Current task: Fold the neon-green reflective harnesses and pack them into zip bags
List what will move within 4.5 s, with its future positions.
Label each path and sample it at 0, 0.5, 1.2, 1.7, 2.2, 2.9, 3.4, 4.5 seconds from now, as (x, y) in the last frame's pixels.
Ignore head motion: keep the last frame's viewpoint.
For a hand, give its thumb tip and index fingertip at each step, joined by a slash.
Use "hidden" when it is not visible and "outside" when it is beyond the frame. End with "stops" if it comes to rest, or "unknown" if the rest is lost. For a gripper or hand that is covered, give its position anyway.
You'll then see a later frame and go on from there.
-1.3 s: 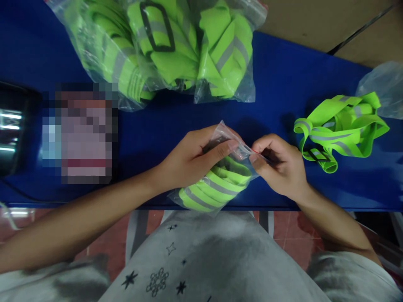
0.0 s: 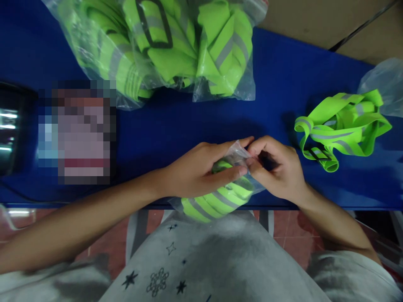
zip bag with folded neon-green harness: (218, 190) (219, 193) (221, 200) (223, 199) (241, 169) (235, 154) (243, 123) (290, 58)
left hand: (247, 173)/(255, 145) (244, 179)/(250, 131) (250, 183)/(252, 130) (251, 184)/(250, 128) (248, 184)/(254, 127) (242, 165)/(241, 109) (234, 135)/(215, 77) (236, 140)/(233, 143)
right hand: (246, 162)/(252, 164) (244, 163)/(249, 164) (244, 162)/(248, 162) (241, 160)/(244, 160) (272, 135)/(270, 130) (273, 133)/(272, 137) (255, 150)/(256, 125) unknown

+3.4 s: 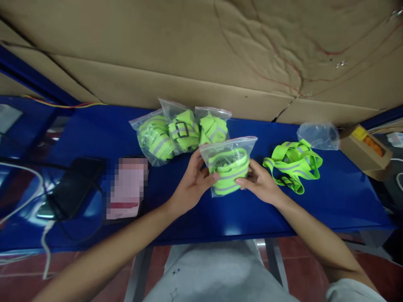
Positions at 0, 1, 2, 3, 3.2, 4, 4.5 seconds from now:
zip bag with folded neon-green harness: (228, 166) (247, 131) stops
loose neon-green reflective harness: (294, 164) (294, 164) (247, 175) (231, 173) (234, 179) (223, 174) (221, 173)
left hand: (220, 173)/(209, 147) (223, 177)/(223, 179) (236, 204)/(242, 179) (208, 163)/(202, 149) (218, 187)/(227, 184) (234, 206)/(233, 196) (227, 201)/(226, 197)

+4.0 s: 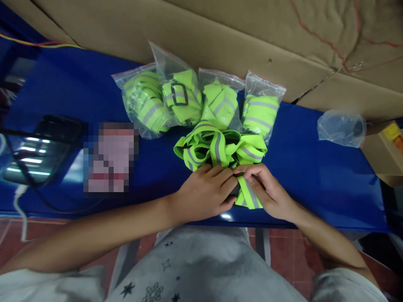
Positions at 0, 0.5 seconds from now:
left hand: (232, 194)/(232, 183) (225, 188)/(225, 184)
right hand: (249, 181)/(243, 178) (235, 204)/(230, 177)

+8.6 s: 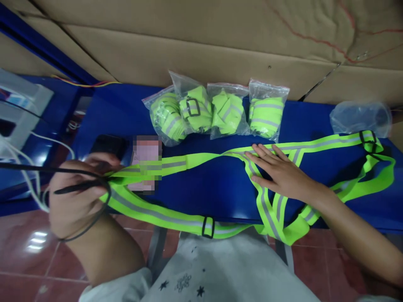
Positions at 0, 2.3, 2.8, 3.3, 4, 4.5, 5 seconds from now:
loose neon-green reflective harness: (264, 186) (265, 189) (270, 189) (273, 188) (271, 191) (271, 189) (269, 188)
right hand: (252, 179)/(245, 154) (209, 177)/(205, 148) (227, 151)/(216, 149) (235, 155)/(222, 154) (218, 170)/(214, 157) (227, 159)/(225, 158) (239, 195)/(239, 177)

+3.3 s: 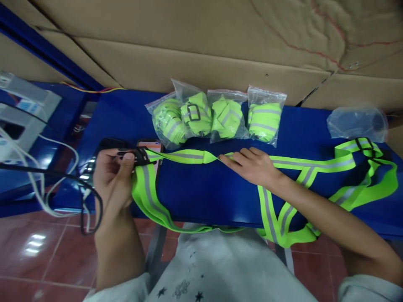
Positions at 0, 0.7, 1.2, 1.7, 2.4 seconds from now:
loose neon-green reflective harness: (271, 191) (269, 194) (269, 193) (267, 192) (284, 191)
left hand: (138, 156)/(124, 153) (127, 158)/(116, 155) (130, 156)/(120, 153) (118, 155)/(107, 156) (128, 161)/(112, 152)
right hand: (234, 159)/(222, 157) (217, 174)/(214, 160) (227, 162)/(225, 161) (237, 198)/(238, 180) (289, 178)/(282, 166)

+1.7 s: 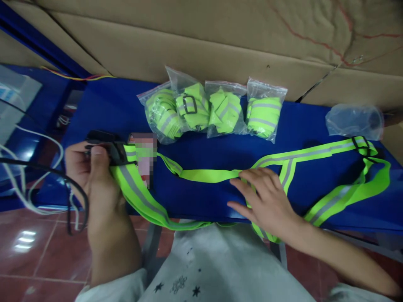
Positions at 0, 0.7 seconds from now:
loose neon-green reflective harness: (264, 189) (282, 188)
left hand: (105, 149)/(94, 150) (117, 155)/(99, 146)
right hand: (235, 195)/(235, 177) (286, 175)/(280, 163)

